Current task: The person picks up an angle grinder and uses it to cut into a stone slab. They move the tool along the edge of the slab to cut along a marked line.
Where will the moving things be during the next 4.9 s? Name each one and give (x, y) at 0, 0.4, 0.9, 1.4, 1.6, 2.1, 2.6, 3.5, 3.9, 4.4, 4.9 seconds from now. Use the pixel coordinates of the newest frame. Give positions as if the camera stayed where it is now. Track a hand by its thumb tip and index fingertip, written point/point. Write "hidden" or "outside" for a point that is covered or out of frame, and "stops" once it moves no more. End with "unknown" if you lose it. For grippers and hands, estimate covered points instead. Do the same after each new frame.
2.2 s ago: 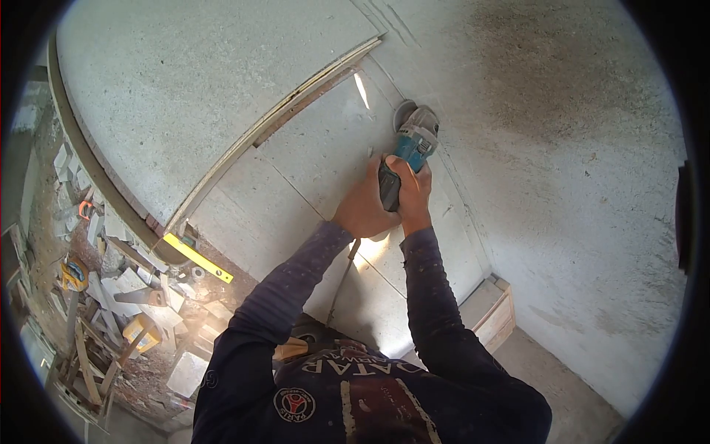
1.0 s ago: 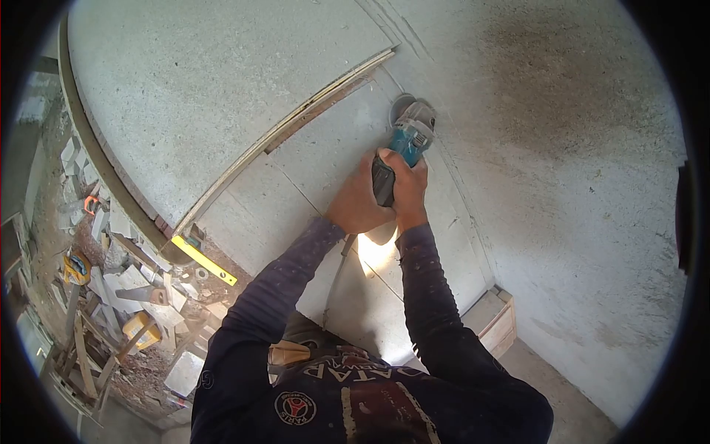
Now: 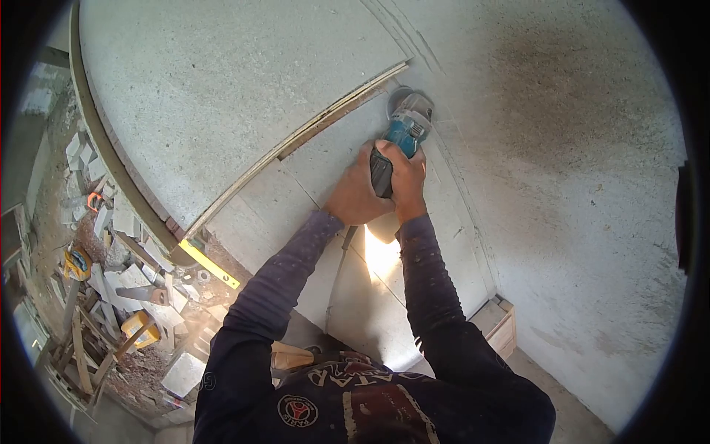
teal angle grinder: (402, 137) (398, 127) (397, 121) (442, 193) (454, 240) (410, 165) (406, 147) (398, 120) (410, 136) (419, 150) (442, 198)
left hand: (392, 201)/(367, 139) (393, 193)/(364, 133) (391, 190)/(358, 131) (422, 253)/(406, 196) (429, 288)/(419, 236) (399, 233)/(376, 173) (393, 210)/(373, 150) (388, 185)/(372, 132) (398, 201)/(375, 142) (410, 217)/(388, 159) (422, 252)/(412, 201)
right hand: (382, 142)/(388, 140) (380, 132)/(385, 131) (377, 128)/(380, 127) (427, 194)/(423, 194) (435, 245)/(432, 242) (394, 174)/(392, 166) (390, 155)/(393, 147) (380, 123)/(385, 121) (393, 139)/(396, 137) (402, 157)/(403, 154) (431, 202)/(427, 200)

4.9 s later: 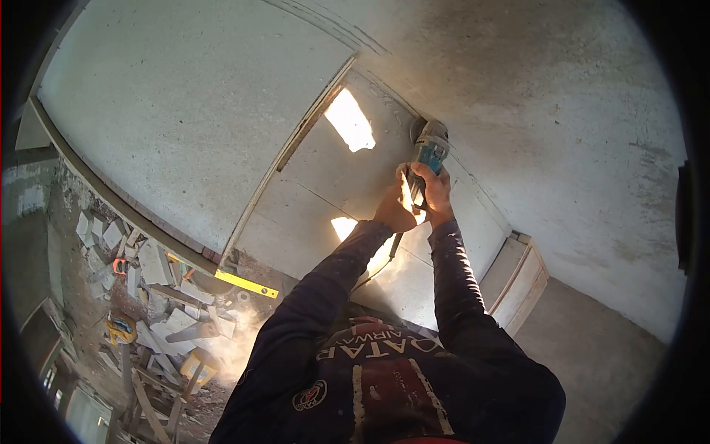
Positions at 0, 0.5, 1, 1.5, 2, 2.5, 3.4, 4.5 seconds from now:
teal angle grinder: (427, 159) (463, 224) (434, 178) (438, 169) (431, 162) (422, 152) (432, 267) (504, 327)
left hand: (425, 211)/(402, 170) (429, 262)/(421, 218) (419, 227)/(400, 179) (425, 216)/(411, 170) (416, 210)/(398, 162) (404, 202)/(383, 151) (402, 314)/(390, 257) (472, 350)/(501, 319)
right hand: (418, 165)/(414, 165) (453, 223)/(449, 220) (424, 181)/(424, 177) (431, 172)/(428, 169) (422, 162)/(421, 160) (409, 152)/(409, 151) (434, 269)/(427, 254) (510, 331)/(498, 322)

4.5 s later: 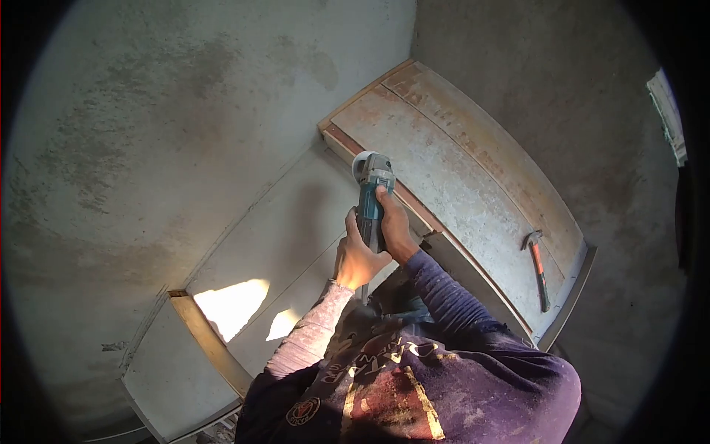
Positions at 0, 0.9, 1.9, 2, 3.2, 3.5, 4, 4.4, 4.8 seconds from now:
teal angle grinder: (373, 198) (405, 81) (409, 69) stops
left hand: (387, 253)/(352, 209) (414, 110)/(389, 91) (414, 90)/(396, 79) (414, 88)/(397, 82) (419, 87)/(403, 87) (418, 85)/(405, 88) (419, 88)/(404, 88) (418, 85)/(414, 88) (418, 88)/(404, 91)
right hand: (380, 188)/(369, 203) (396, 85)/(396, 87) (400, 69)/(406, 77) (400, 69)/(404, 76) (403, 71)/(405, 77) (401, 69)/(402, 76) stops

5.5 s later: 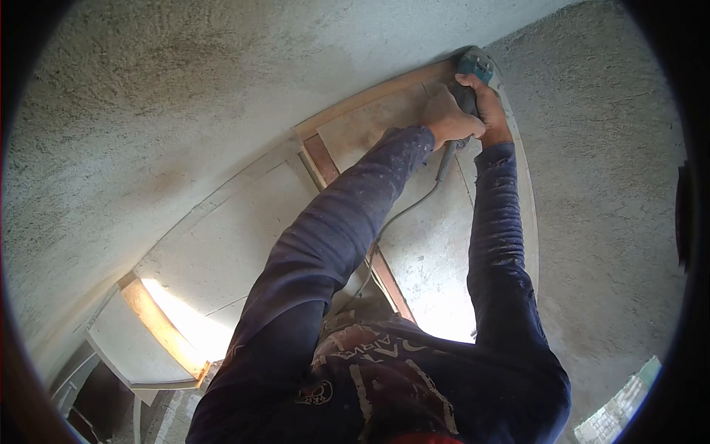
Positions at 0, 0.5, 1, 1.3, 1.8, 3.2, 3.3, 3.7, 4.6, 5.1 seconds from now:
teal angle grinder: (470, 79) (461, 82) (457, 82) (445, 86) (428, 93) (324, 149) (319, 152) (283, 184) (467, 93) (465, 78)
left hand: (473, 130)/(443, 100) (464, 135)/(443, 110) (460, 139)/(445, 121) (447, 147)/(431, 128) (429, 154)/(411, 125) (327, 220)/(301, 165) (322, 223)/(298, 169) (297, 251)/(278, 202) (457, 140)/(434, 95) (461, 124)/(435, 93)
right hand: (460, 75)/(456, 81) (451, 82)/(445, 86) (445, 81)/(442, 86) (429, 85)/(427, 89) (412, 92)/(414, 96) (309, 153)/(316, 148) (303, 157)/(310, 153) (271, 192)/(279, 183) (458, 87)/(453, 90) (454, 73)/(453, 78)

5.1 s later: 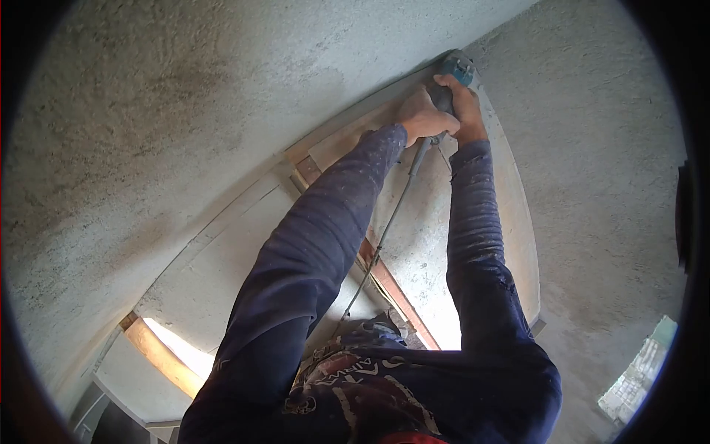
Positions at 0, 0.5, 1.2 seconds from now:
teal angle grinder: (450, 81) (442, 81) (429, 88)
left hand: (451, 129)/(420, 99) (442, 133)/(415, 107) (426, 139)/(398, 108)
right hand: (439, 77)/(437, 81) (431, 75)/(430, 80) (417, 83)/(416, 87)

